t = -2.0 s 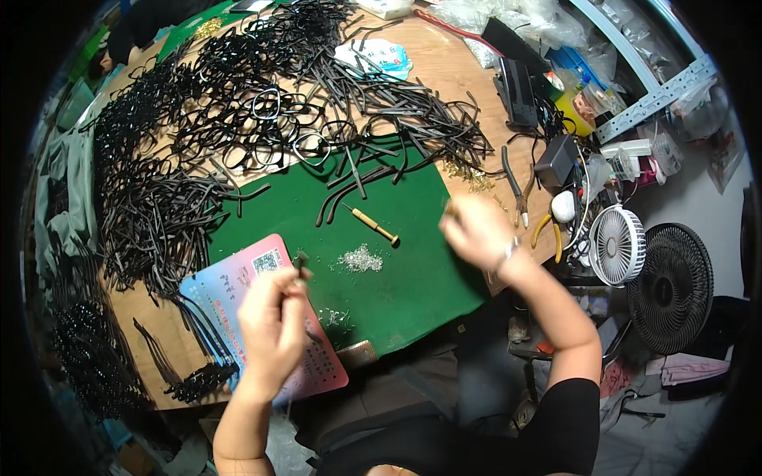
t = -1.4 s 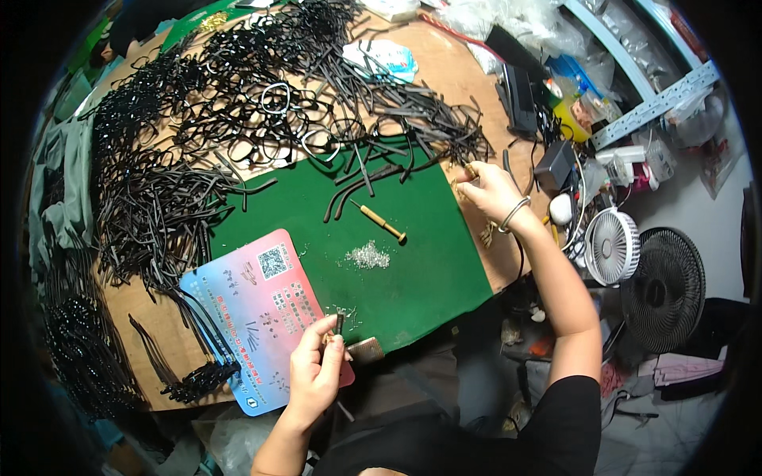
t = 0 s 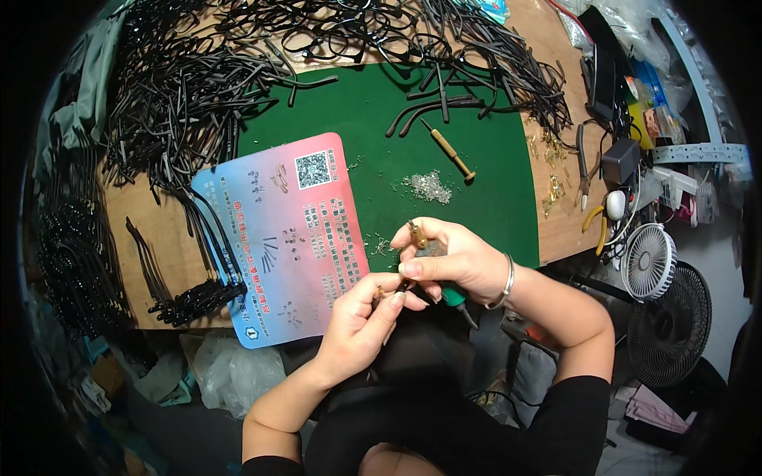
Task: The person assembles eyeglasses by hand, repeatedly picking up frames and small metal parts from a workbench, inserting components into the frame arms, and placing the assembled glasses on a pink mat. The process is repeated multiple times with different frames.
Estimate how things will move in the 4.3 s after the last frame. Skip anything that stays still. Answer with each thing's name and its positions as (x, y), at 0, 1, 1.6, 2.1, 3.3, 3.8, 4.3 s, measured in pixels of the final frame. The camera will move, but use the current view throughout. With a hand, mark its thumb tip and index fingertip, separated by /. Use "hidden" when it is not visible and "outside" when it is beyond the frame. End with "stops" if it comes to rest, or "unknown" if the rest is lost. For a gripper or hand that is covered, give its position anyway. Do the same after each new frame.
electric screwdriver with brass tip: (433, 255) (451, 235) (421, 253) (399, 275) (418, 245) (425, 234) (435, 219)
black temple arm: (393, 305) (357, 273) (355, 279) (362, 279) hidden (337, 314) (270, 271)
black temple arm: hidden hidden hidden hidden hidden (287, 362) (327, 327)
black eyeglass front frame: hidden hidden hidden hidden hidden outside (373, 210)
left hand: (397, 295)/(408, 283) (356, 274)/(364, 249) (359, 279)/(365, 256) (362, 277)/(365, 249) (343, 269)/(354, 248) (322, 316)/(321, 278) (309, 273)/(307, 267)
right hand: (401, 259)/(397, 259) (436, 250)/(425, 215) (425, 264)/(410, 238) (390, 281)/(377, 266) (411, 255)/(414, 236) (381, 12)/(380, 6) (417, 222)/(428, 215)

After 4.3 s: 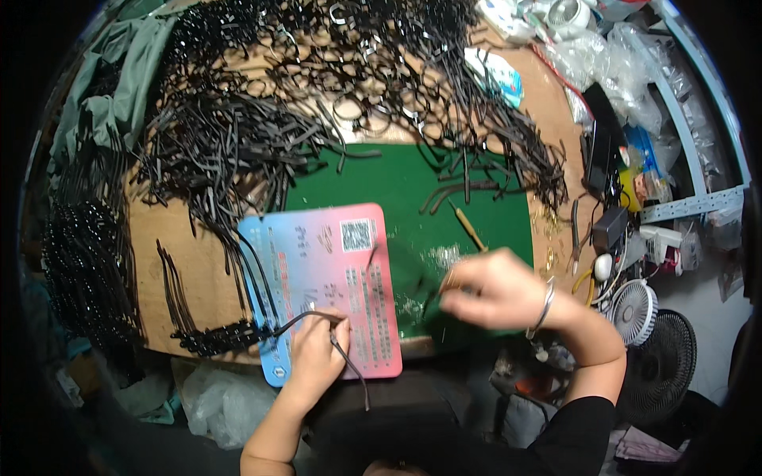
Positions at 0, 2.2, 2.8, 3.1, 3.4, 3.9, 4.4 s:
electric screwdriver with brass tip: (464, 288) hidden hidden hidden (442, 312) (440, 302) (440, 305)
black temple arm: (305, 315) (332, 305) (337, 314) (336, 310) (328, 333) (341, 268) (306, 252)
black temple arm: (355, 370) (389, 355) (398, 358) (402, 358) (411, 341) (331, 369) (369, 414)
black eyeglass front frame: (414, 276) (375, 372) (380, 370) (379, 373) (383, 347) (377, 316) (364, 298)
left hand: (343, 321)/(341, 316) (369, 318)/(377, 313) (360, 320)/(379, 311) (366, 316)/(380, 309) (367, 302)/(375, 290) (352, 349)/(363, 334) (384, 362)/(386, 356)
right hand: (450, 290)/(457, 284) (419, 343)/(397, 324) (416, 330)/(402, 314) (412, 327)/(406, 315) (428, 330)/(416, 310) (432, 313)/(419, 295) (430, 314)/(417, 295)

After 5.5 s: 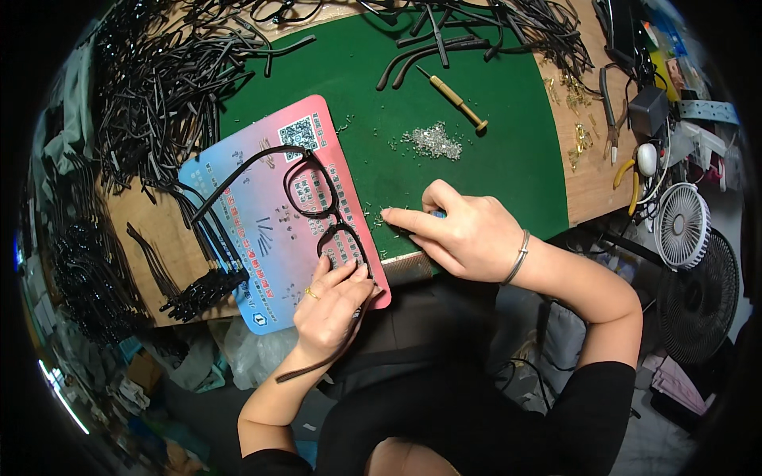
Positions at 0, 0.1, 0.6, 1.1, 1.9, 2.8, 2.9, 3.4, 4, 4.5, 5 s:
electric screwdriver with brass tip: (438, 215) (436, 214) (442, 244) (414, 262) (403, 259) (413, 269) (406, 268) (428, 247) (427, 231) (440, 223) (439, 233)
black temple arm: (238, 170) (242, 167) (245, 162) (237, 178) (243, 173) (231, 130) (205, 142) hidden hidden hidden hidden
black temple arm: (330, 358) (347, 362) (313, 297) (333, 356) (343, 349) (247, 166) (171, 139) hidden hidden hidden hidden
black eyeglass front frame: (331, 221) (330, 220) (335, 217) (332, 220) (334, 218) (313, 241) (279, 262) hidden hidden hidden hidden
stack of assembled black eyeglasses: (205, 292) (205, 292) (205, 292) (205, 292) (205, 292) (205, 292) (205, 292) (201, 292) (207, 299) (123, 295) hidden
left hand: (370, 287)/(369, 282) (370, 286)/(369, 282) (376, 284)/(365, 279) (375, 288)/(362, 283) (375, 283)/(364, 278) (384, 285)/(366, 286) (328, 322)/(294, 304) (208, 293)/(192, 288) (197, 327)/(179, 309) (113, 315)/(99, 292) (171, 210)/(176, 197)
right hand: (422, 238)/(399, 218) (419, 237)/(396, 216) (432, 277)/(398, 261) (411, 285)/(382, 277) (418, 278)/(386, 267) (416, 290)/(391, 256) (410, 287)/(386, 257) (431, 262)/(413, 237) (432, 248)/(417, 226) (435, 241)/(426, 220) (426, 248)/(417, 224)

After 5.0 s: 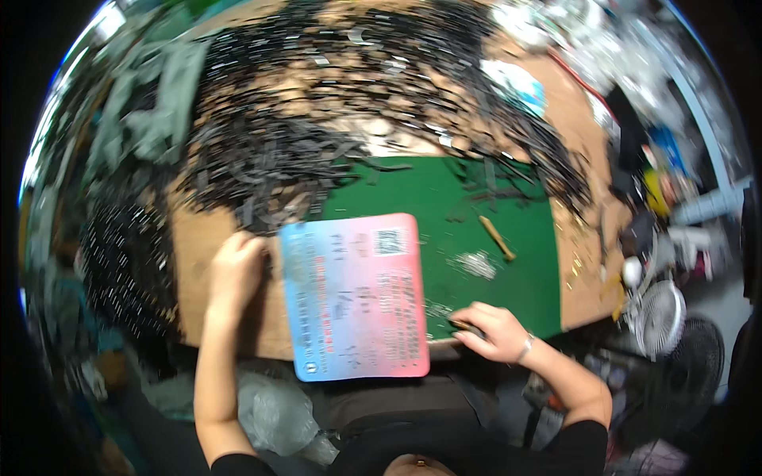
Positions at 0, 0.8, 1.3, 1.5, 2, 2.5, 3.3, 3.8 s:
electric screwdriver with brass tip: (469, 327) (564, 235) (561, 224) (581, 229) (497, 318) (496, 316) (476, 314) (506, 301)
black temple arm: hidden (384, 332) (425, 335) (427, 332) (459, 349) (461, 348) (443, 295) (424, 324)
left hand: (252, 253)/(263, 245) (386, 323)/(392, 304) (431, 330)/(438, 314) (433, 330)/(443, 310) (461, 351)/(469, 328) (462, 344)/(471, 336) (443, 296)/(448, 278) (423, 326)/(427, 308)
right hand: (458, 336)/(455, 319) (549, 239)/(554, 241) (551, 226)/(556, 230) (570, 231)/(572, 236) (470, 319)/(469, 308) (470, 319)/(468, 324) (461, 333)/(477, 283) (491, 314)/(489, 286)

